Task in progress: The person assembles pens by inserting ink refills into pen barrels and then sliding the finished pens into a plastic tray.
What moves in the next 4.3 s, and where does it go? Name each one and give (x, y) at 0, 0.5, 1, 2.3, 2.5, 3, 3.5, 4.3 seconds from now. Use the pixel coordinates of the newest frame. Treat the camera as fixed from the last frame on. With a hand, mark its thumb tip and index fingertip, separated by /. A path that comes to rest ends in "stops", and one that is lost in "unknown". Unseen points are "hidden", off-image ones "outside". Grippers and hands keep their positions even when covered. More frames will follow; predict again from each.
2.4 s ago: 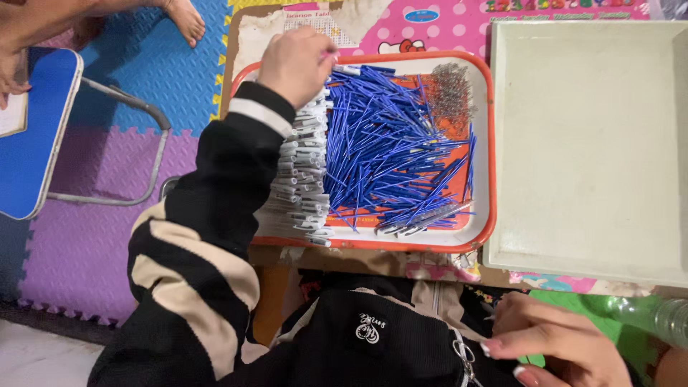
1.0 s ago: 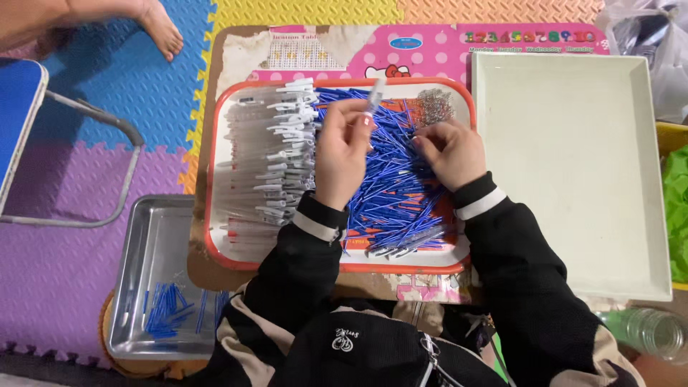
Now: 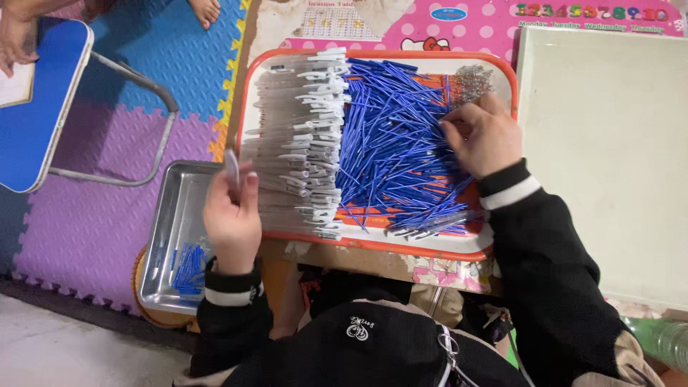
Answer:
white tray with orange rim: (374, 154) (379, 139) (378, 141) (377, 147) stops
clear pen barrel with white clip: (233, 177) (295, 177) (288, 178) (415, 183) (416, 185) stops
small metal spring: hidden hidden hidden hidden hidden (458, 147) (456, 162) hidden
left hand: (252, 177)/(250, 170) (297, 182)/(286, 155) (290, 184)/(286, 159) (413, 190)/(418, 173) (414, 191)/(420, 174) (415, 193)/(427, 179) stops
right hand: (444, 125)/(448, 119) (471, 229)/(469, 215) (474, 237)/(474, 226) (481, 119)/(492, 121) (482, 120)/(491, 103) (453, 152)/(462, 138) (455, 164)/(464, 154) (456, 181)/(453, 169)

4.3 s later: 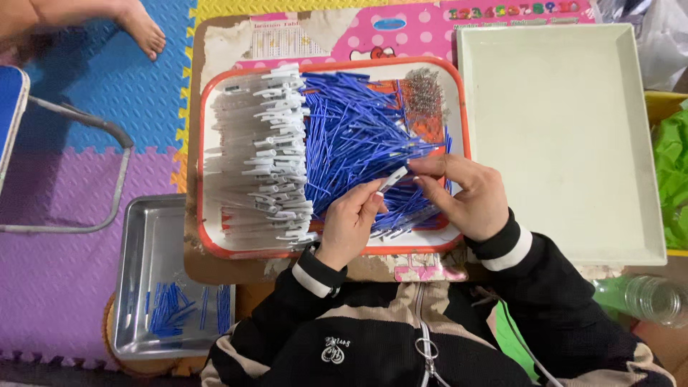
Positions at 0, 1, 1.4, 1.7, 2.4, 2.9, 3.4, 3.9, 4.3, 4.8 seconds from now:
thin blue ink refill: hidden hidden hidden (437, 171) (455, 165) (443, 165) hidden hidden hidden hidden
right hand: (414, 176)/(409, 165) (435, 175)/(430, 170) (415, 201)/(417, 196) (462, 176)/(455, 171) (495, 158)/(496, 157) (474, 146)/(468, 146) (441, 184)/(424, 173) (422, 189)/(419, 186) (391, 199)/(398, 196) (406, 184)/(399, 173)

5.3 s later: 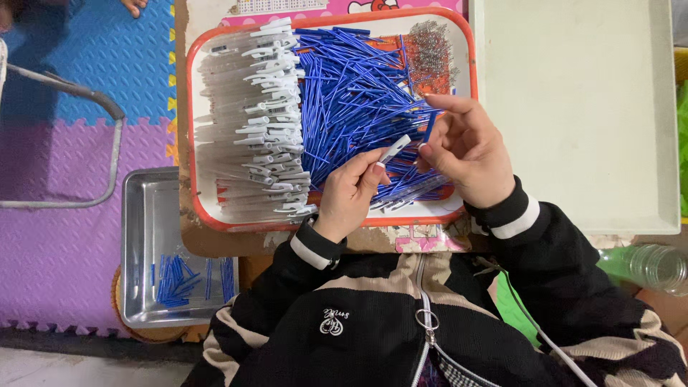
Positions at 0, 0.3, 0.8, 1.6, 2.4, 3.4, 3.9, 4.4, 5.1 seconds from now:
clear pen barrel with white clip: (384, 159) (386, 161) (387, 164) (388, 163) (388, 162) (393, 162) (393, 162) (393, 162) (477, 126)
left hand: (379, 164)/(389, 150) (382, 166)/(392, 152) (385, 167)/(395, 152) (384, 170)/(395, 156) (387, 169)/(395, 154) (389, 170)/(393, 157) (390, 171)/(395, 157) (393, 172)/(396, 159) (400, 182)/(406, 165)
right hand: (418, 147)/(429, 99) (439, 130)/(446, 107) (446, 119)/(452, 104) (426, 131)/(434, 123) (420, 135)/(425, 129) (428, 129)/(428, 135) (428, 129)/(429, 137) (429, 131)/(429, 134) (510, 124)/(515, 116)

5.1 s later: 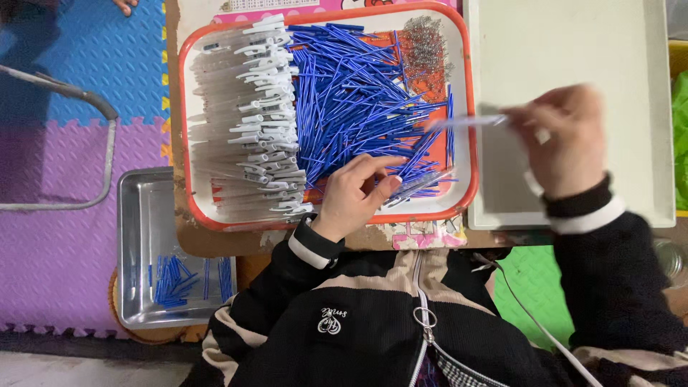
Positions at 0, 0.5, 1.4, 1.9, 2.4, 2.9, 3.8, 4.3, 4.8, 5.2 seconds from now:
clear pen barrel with white clip: (473, 121) (525, 57) (535, 56) stops
thin blue ink refill: hidden hidden hidden hidden hidden hidden (458, 73) (447, 77) (443, 81) (431, 82)
left hand: (396, 179)/(402, 161) (387, 172)/(394, 169) (372, 161)/(380, 161) (371, 162)/(377, 160) (372, 162)/(378, 160) (379, 173)/(385, 170) (275, 138)/(270, 125) (372, 151)/(375, 131) (376, 155)/(382, 135) (377, 157)/(383, 137)
right hand: (506, 119)/(511, 111) (529, 65)/(528, 54) (399, 115)/(397, 104) (397, 117)/(406, 119) (392, 118)/(399, 119) (410, 132)/(396, 121) (469, 93)/(457, 52) (445, 77)/(453, 78) (442, 80)/(444, 76) (418, 76)/(442, 75)

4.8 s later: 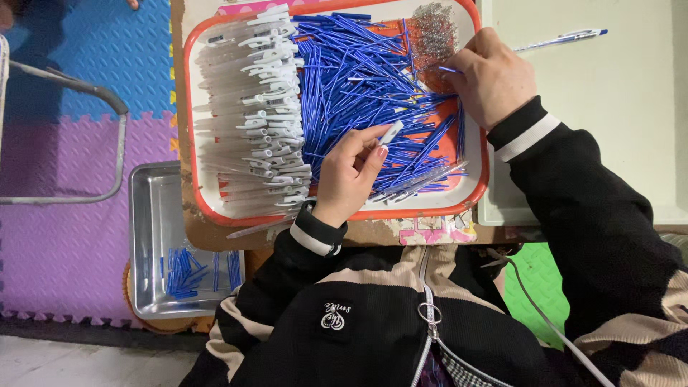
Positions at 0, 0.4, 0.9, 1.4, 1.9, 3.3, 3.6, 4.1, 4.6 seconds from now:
thin blue ink refill: (453, 71) (440, 72) (451, 73) (473, 58) (464, 113) (473, 107) (468, 107) hidden hidden
small metal spring: hidden hidden hidden (440, 65) (422, 122) hidden hidden hidden hidden
left hand: (382, 148)/(388, 128) (384, 150)/(390, 129) (383, 150)/(390, 130) (382, 150)/(391, 130) (387, 152)/(393, 132) (389, 156)/(398, 136) (389, 156)/(399, 136) (390, 158)/(398, 138) (371, 143)/(374, 121)
right hand: (452, 70)/(455, 66) (427, 65)/(452, 65) (439, 72)/(440, 62) (451, 64)/(451, 62) (438, 118)/(438, 117) (491, 80)/(433, 67) (483, 80)/(429, 64) (468, 110)/(438, 55) (410, 141)/(412, 135)

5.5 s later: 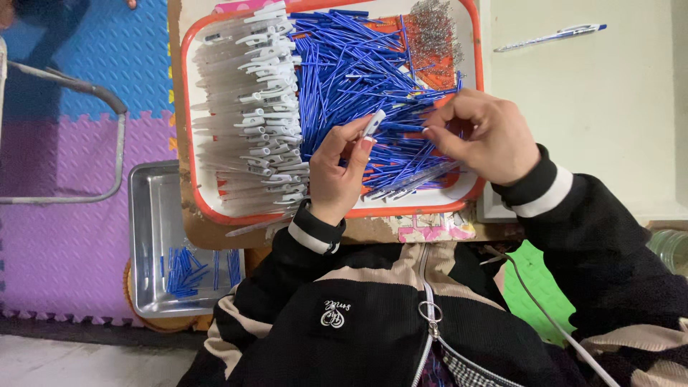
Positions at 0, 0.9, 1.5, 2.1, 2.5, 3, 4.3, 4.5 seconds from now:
clear pen barrel with white clip: (365, 135) (378, 145) (382, 148) (383, 146) (400, 134) (403, 137) (558, 61) (555, 64)
short blue pen plunger: (404, 128) (423, 124) (421, 123) hidden hidden hidden hidden (604, 45)
left hand: (368, 139)/(369, 117) (379, 149)/(385, 127) (384, 152)/(393, 132) (385, 148)/(391, 129) (386, 149)/(392, 132) (386, 153)/(394, 139) stops
right hand: (431, 130)/(434, 129) (446, 125)/(452, 120) (436, 114)/(439, 108) (410, 124)/(418, 124) (446, 102)/(448, 106) (449, 102)/(447, 112) (629, 42)/(637, 29) (620, 52)/(639, 24)

